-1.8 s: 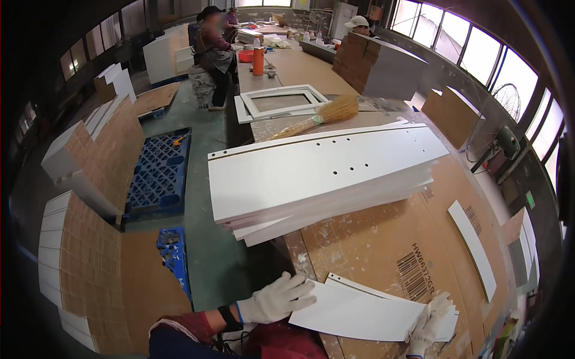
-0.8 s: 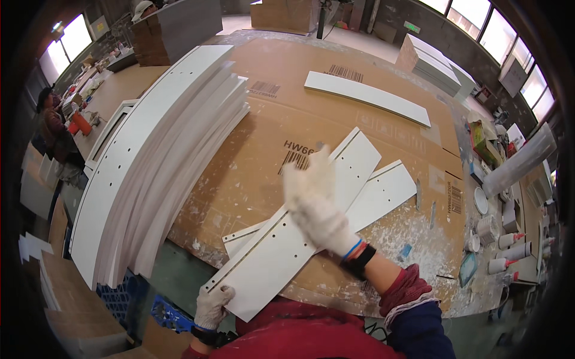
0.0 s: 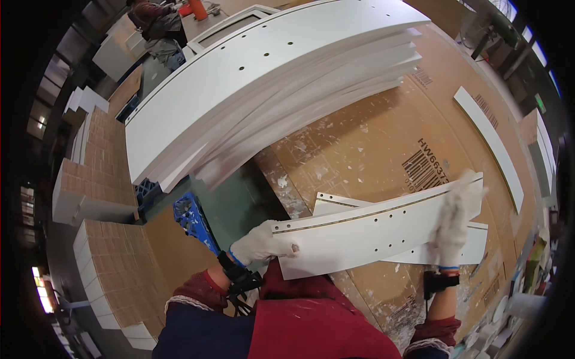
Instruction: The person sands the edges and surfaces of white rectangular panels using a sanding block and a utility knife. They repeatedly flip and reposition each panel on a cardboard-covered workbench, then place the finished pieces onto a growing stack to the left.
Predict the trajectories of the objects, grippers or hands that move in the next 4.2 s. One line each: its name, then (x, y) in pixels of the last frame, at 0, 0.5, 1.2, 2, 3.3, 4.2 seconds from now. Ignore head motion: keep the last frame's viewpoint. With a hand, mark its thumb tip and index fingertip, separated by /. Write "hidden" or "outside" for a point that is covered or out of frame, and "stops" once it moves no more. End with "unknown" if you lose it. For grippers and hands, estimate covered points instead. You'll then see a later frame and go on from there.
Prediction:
white drilled panel: (382, 232) (409, 239) (393, 231) (397, 231) (385, 233) (390, 217)
cream cloth rag: (463, 197) (479, 252) (502, 239) stops
blue sanding block: (439, 306) (439, 306) (439, 306) (440, 305) (496, 253) (472, 274)
left hand: (298, 252)/(309, 232) (290, 249)/(308, 227) (275, 219)/(284, 209) (277, 214)/(278, 207) (261, 226)/(267, 206) (284, 213)/(279, 190)
right hand: (448, 207)/(455, 198) (484, 250)/(494, 247) (507, 264)/(506, 263) (431, 297)/(439, 304) (503, 250)/(501, 248) (474, 272)/(475, 262)

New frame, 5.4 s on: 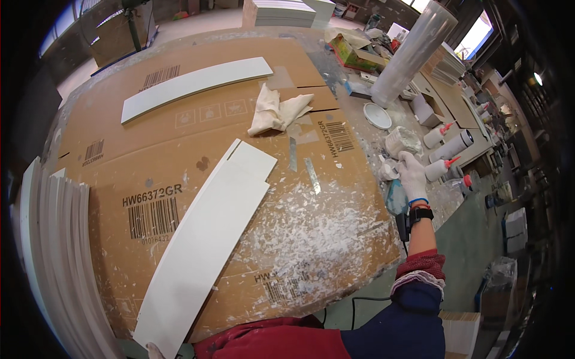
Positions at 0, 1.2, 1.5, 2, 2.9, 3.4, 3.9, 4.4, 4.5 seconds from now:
white drilled panel: (205, 242) (210, 244) (214, 245) (221, 249) (226, 259) (226, 258) (223, 255) (218, 260) (219, 260)
blue sanding block: hidden hidden hidden (256, 148) (209, 172) (233, 147) (237, 147) (217, 170) (233, 151)
left hand: (168, 342)/(153, 335) (154, 347)/(157, 342) (150, 345)/(156, 338) (156, 348)/(161, 345) (163, 351)/(166, 351) (160, 351)/(165, 351) (158, 347)/(163, 345) stops
right hand: (399, 163)/(401, 155) (421, 184)/(424, 179) (418, 182)/(422, 176) (252, 152)/(250, 141) (209, 175)/(207, 165) (228, 153)/(230, 145) (233, 152)/(233, 142) (217, 174)/(213, 161) (233, 153)/(232, 140)

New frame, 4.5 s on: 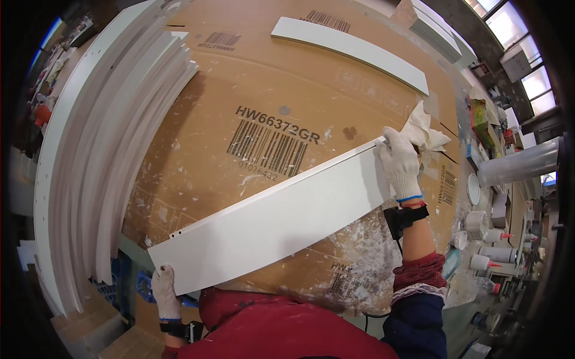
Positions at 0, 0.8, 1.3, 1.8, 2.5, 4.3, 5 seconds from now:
white drilled panel: (287, 220) (291, 214) (291, 213) (288, 215) (272, 220) (271, 211) (270, 204)
blue sanding block: (382, 143) (412, 196) (409, 195) (410, 189) (401, 136) (330, 234) hidden
left hand: (166, 266)/(169, 263) (166, 263)/(170, 260) (164, 263)/(168, 260) (167, 263)/(171, 259) (153, 265)/(177, 261) (179, 267)/(169, 258) (150, 297)/(169, 283)
right hand: (381, 144)/(387, 133) (409, 194)/(414, 185) (404, 195)/(410, 186) (414, 186)/(415, 178) (410, 126)/(406, 125) (339, 217)/(334, 210) (350, 240)/(338, 234)

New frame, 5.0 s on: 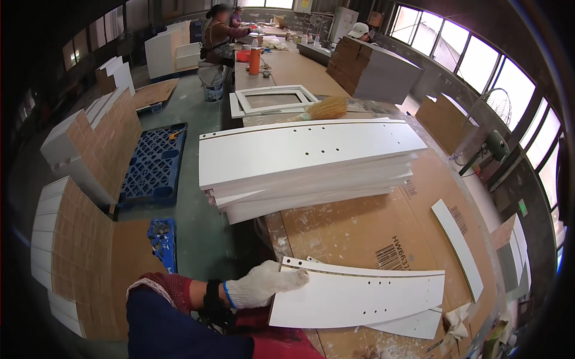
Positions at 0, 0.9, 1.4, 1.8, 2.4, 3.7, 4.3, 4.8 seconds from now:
white drilled panel: (364, 296) (318, 141) (315, 134) (370, 135) stops
white drilled panel: (404, 325) (404, 325) (404, 325) (404, 325) (436, 305) (421, 297) (413, 297) (404, 299)
thin metal knife blade: (434, 345) (434, 345) (434, 345) (434, 345) (434, 345) (312, 281) (445, 325) (419, 313)
left hand: (307, 273)/(311, 278) (182, 135)/(213, 141) (184, 109)/(194, 131) (162, 175)/(165, 203) (277, 281)/(267, 289) (271, 284)/(268, 289) (265, 277)/(261, 283) (256, 271)/(255, 277)
right hand: (387, 346)/(380, 341) (381, 358)/(374, 354) (380, 358)/(375, 353) outside/(377, 356) (428, 355)/(434, 354) (320, 302)/(321, 294) (439, 327)/(440, 329) (413, 322)/(413, 324)

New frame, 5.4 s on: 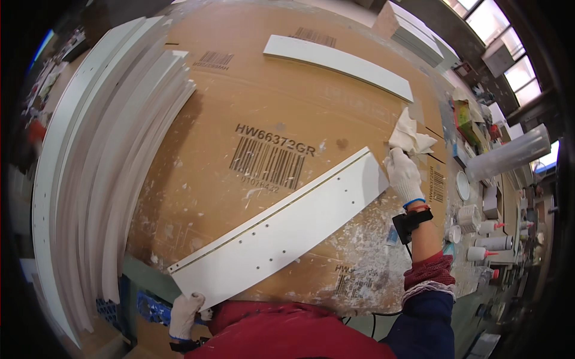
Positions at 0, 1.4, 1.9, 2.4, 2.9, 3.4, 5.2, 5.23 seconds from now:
thin metal knife blade: (392, 151) (187, 279) (185, 281) (184, 282) hidden hidden hidden hidden
left hand: (203, 292)/(206, 299) (237, 302)/(242, 301) (242, 299)/(243, 299) (241, 305)/(241, 309) (245, 303)/(245, 309) (244, 304)/(243, 307) (202, 288)/(182, 260) (200, 288)/(181, 260)
right hand: (387, 160)/(392, 160) (208, 281)/(205, 278) (209, 271)/(209, 266) (199, 285)/(202, 281) (206, 272)/(207, 266) (209, 273)/(207, 265) (243, 304)/(244, 303) (239, 313)/(239, 311)

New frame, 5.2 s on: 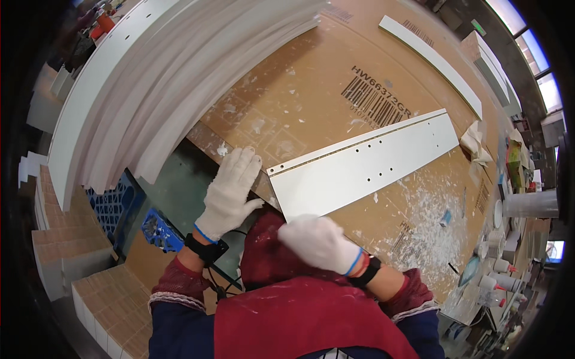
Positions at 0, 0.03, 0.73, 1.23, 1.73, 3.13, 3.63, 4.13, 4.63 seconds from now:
white drilled panel: (368, 164) (368, 164) (379, 159) (350, 153) (338, 167) (336, 163) stops
thin metal knife blade: hidden hidden (388, 216) (385, 171) (379, 132) hidden (437, 117) (414, 114) (388, 112)
left hand: (257, 204)/(259, 160) (256, 203)/(257, 160) (303, 225)/(313, 187) (240, 205)/(243, 209) (226, 228)/(231, 221) (212, 219)/(218, 210) (200, 209)/(208, 203) (192, 205)/(214, 197) (208, 187)/(250, 179)
right hand: (297, 235)/(299, 233) (287, 244)/(288, 242) (390, 228)/(388, 228) (308, 225)/(304, 213) (386, 142)/(387, 145) (417, 110)/(418, 113) (438, 125)/(441, 127) (374, 127)/(372, 122) (387, 120)/(390, 121)

